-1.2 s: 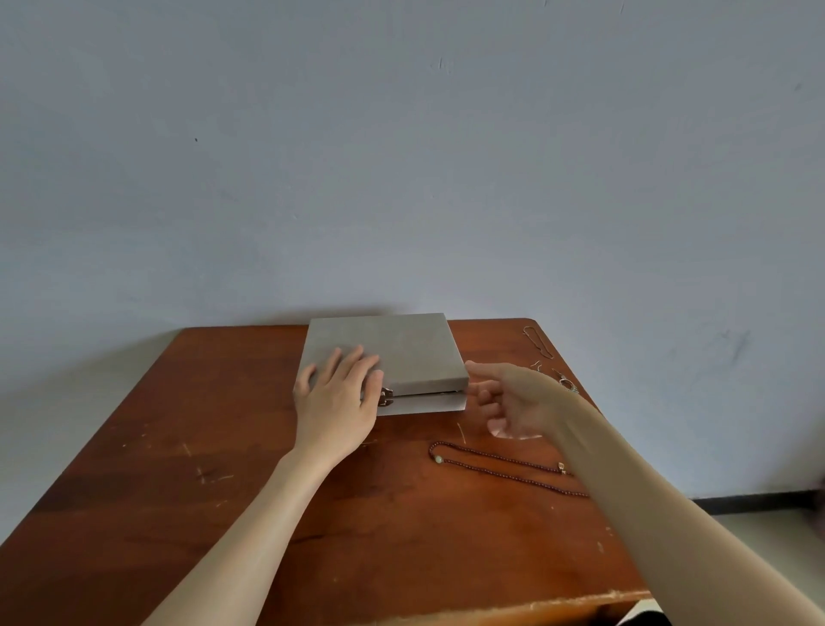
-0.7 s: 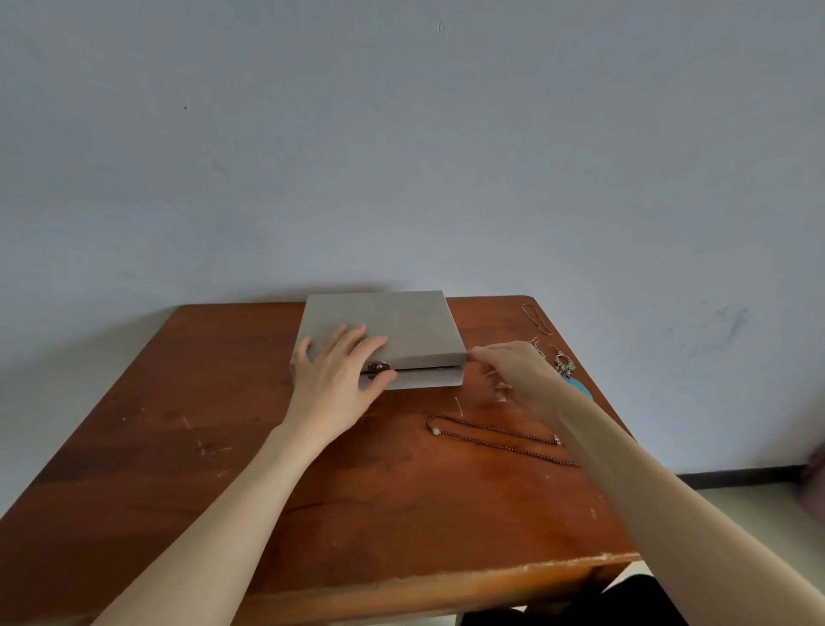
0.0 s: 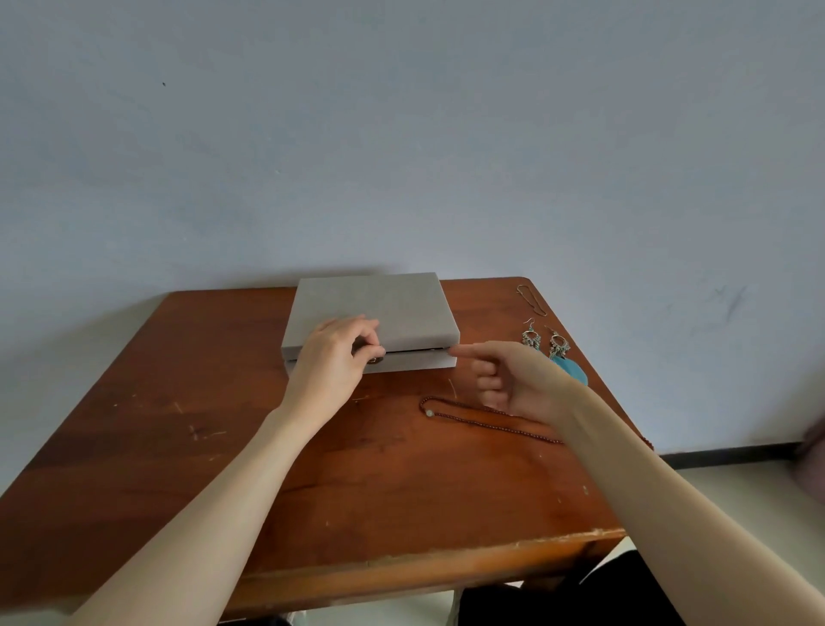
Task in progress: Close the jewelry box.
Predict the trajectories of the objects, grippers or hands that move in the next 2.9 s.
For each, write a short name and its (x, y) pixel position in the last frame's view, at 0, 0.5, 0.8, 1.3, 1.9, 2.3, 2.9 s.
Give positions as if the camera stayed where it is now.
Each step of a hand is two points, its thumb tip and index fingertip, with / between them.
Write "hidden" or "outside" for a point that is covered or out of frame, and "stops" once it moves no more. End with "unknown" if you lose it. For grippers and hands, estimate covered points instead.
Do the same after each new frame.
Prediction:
left hand: (380, 347)/(374, 354) (372, 347)/(377, 352) (372, 340)/(377, 345) (372, 334)/(378, 339) (376, 352)/(380, 355) (380, 374)/(387, 378) (373, 343)/(375, 300)
right hand: (463, 351)/(449, 346) (462, 340)/(452, 315) (468, 357)/(461, 338) (456, 367)/(448, 336) (466, 351)/(460, 322) (444, 357)/(436, 323) (411, 333)/(417, 296)

